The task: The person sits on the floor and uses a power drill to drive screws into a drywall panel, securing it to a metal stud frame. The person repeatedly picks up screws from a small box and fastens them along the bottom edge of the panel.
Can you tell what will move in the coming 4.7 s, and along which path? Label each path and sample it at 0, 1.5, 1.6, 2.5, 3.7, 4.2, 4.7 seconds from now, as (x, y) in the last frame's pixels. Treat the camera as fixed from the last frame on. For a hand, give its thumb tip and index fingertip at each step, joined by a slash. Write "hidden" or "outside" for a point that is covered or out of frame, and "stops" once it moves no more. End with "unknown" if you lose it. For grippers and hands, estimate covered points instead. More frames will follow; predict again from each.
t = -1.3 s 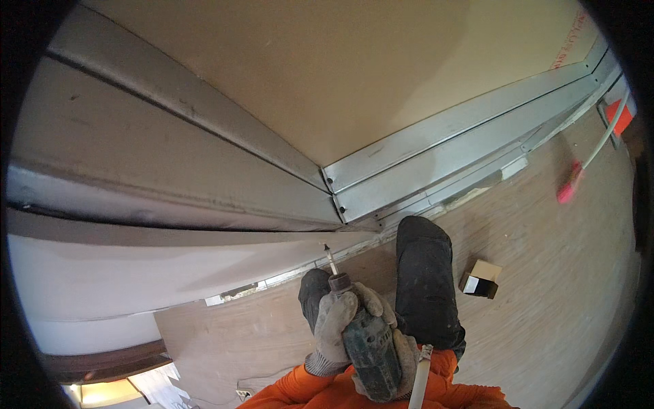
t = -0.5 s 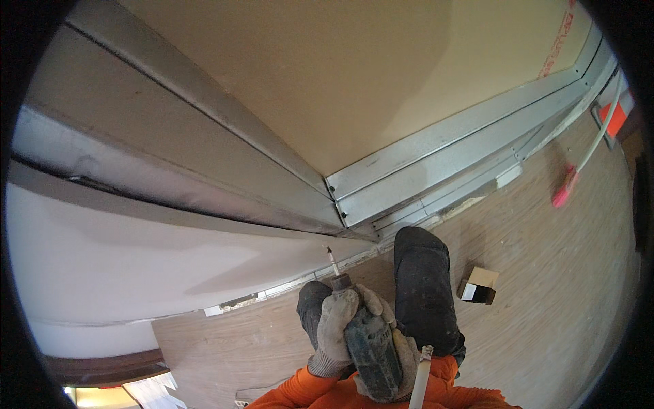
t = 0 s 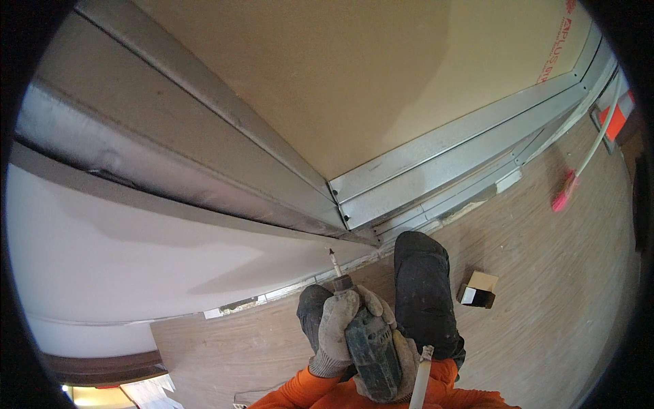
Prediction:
teal corded power drill: (371, 346) (368, 341) (372, 340) (376, 333) (375, 336) (376, 327) (366, 377)
left hand: (347, 296)/(372, 310) (344, 288)/(371, 304) (347, 287)/(374, 302) (346, 283)/(378, 299) (344, 278)/(375, 297) (347, 271)/(374, 285) (346, 346)/(365, 353)
right hand: (355, 381)/(386, 339) (350, 375)/(386, 332) (349, 373)/(387, 331) (364, 370)/(393, 322) (358, 367)/(391, 326) (365, 367)/(398, 317) (472, 285)/(475, 282)

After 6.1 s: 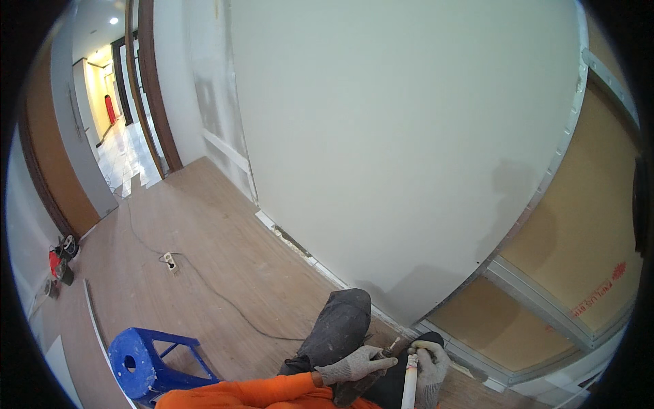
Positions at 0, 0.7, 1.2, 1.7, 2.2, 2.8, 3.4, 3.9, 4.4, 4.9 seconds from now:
teal corded power drill: (363, 380) (366, 382) (388, 338) (392, 295) (358, 290) (317, 332) (310, 284) (310, 284) hidden hidden
small black drywall screw: hidden hidden (379, 280) (365, 245) (338, 253) (305, 303) hidden hidden hidden hidden
left hand: (394, 362)/(383, 371) (394, 368)/(382, 375) (383, 307)/(390, 326) (366, 263)/(380, 279) (336, 263)/(347, 273) (309, 323)/(305, 327) (305, 270)/(315, 261) (289, 268)/(295, 259) (286, 282)/(292, 279) (287, 280)/(290, 276)
right hand: (419, 351)/(418, 345) (404, 346)/(404, 335) (378, 363)/(394, 333) (379, 342)/(395, 304) (353, 323)/(361, 294) (323, 351)/(321, 330) (344, 273)/(305, 264) (300, 301)/(297, 274) (290, 310)/(292, 278) (292, 307)/(293, 277)

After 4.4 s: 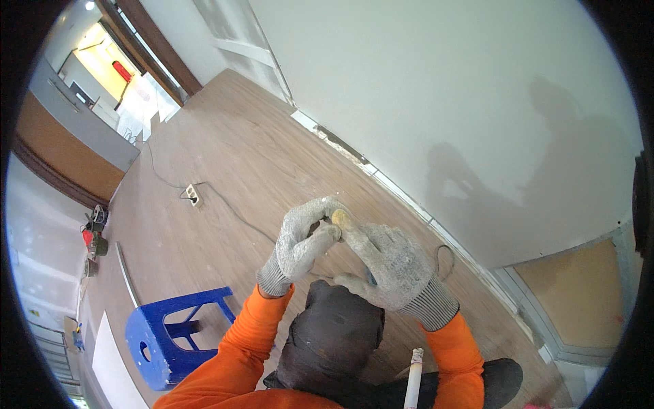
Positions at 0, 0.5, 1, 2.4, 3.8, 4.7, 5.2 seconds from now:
left hand: (333, 229)/(345, 220) (334, 222)/(340, 213) (319, 218)/(326, 214) (353, 281)/(357, 279) (375, 223)/(372, 222) unknown
right hand: (341, 280)/(344, 221) (345, 272)/(346, 219) (343, 278)/(345, 227) (428, 223)/(320, 190) (389, 270)/(382, 248) unknown

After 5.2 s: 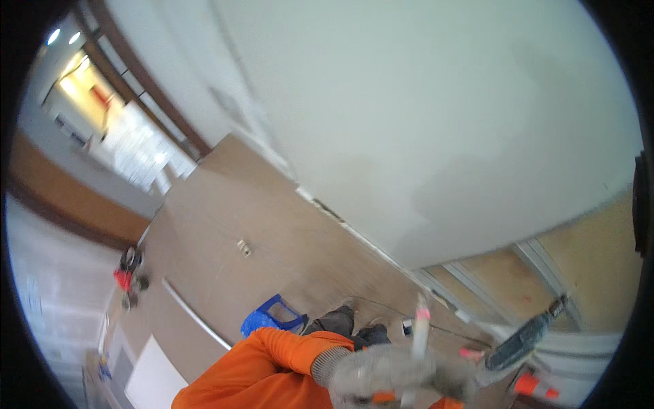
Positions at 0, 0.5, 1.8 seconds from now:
teal corded power drill: (518, 342) (489, 339) (440, 311)
small black drywall screw: (512, 256) (538, 275) (474, 254)
left hand: (391, 390)/(403, 352) (453, 289)/(448, 259) (458, 286)/(450, 270)
right hand: (507, 345)/(526, 338) (480, 352)/(499, 340) (411, 323)/(447, 314)

